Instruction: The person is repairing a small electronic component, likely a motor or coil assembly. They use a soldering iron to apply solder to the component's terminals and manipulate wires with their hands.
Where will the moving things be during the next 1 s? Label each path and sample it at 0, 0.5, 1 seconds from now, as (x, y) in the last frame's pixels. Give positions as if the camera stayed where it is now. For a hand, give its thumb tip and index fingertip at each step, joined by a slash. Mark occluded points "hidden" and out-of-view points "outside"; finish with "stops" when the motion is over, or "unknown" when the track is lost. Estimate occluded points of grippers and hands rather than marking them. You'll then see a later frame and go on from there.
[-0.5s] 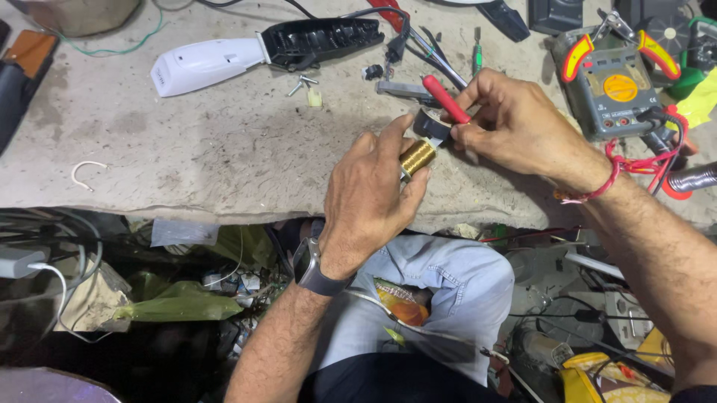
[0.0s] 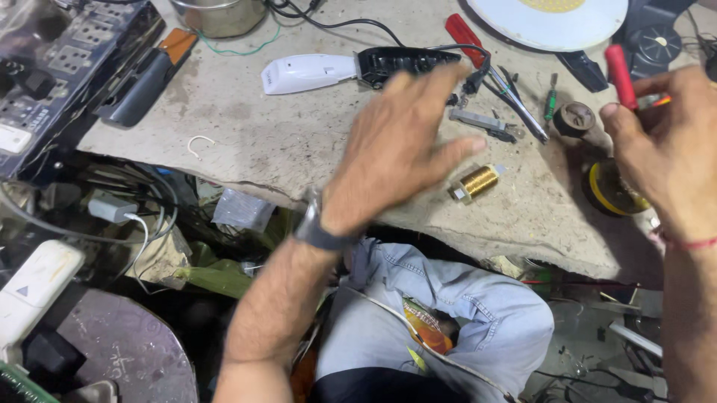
red-handled tool: (621, 78) (601, 128) (591, 118)
white and black hair clipper: (358, 69) (376, 47) hidden
left hand: (475, 150)/(453, 82) (385, 56)/(388, 9) unknown
right hand: (606, 113)/(635, 101) (586, 154)/(607, 146) (579, 150)/(596, 140)

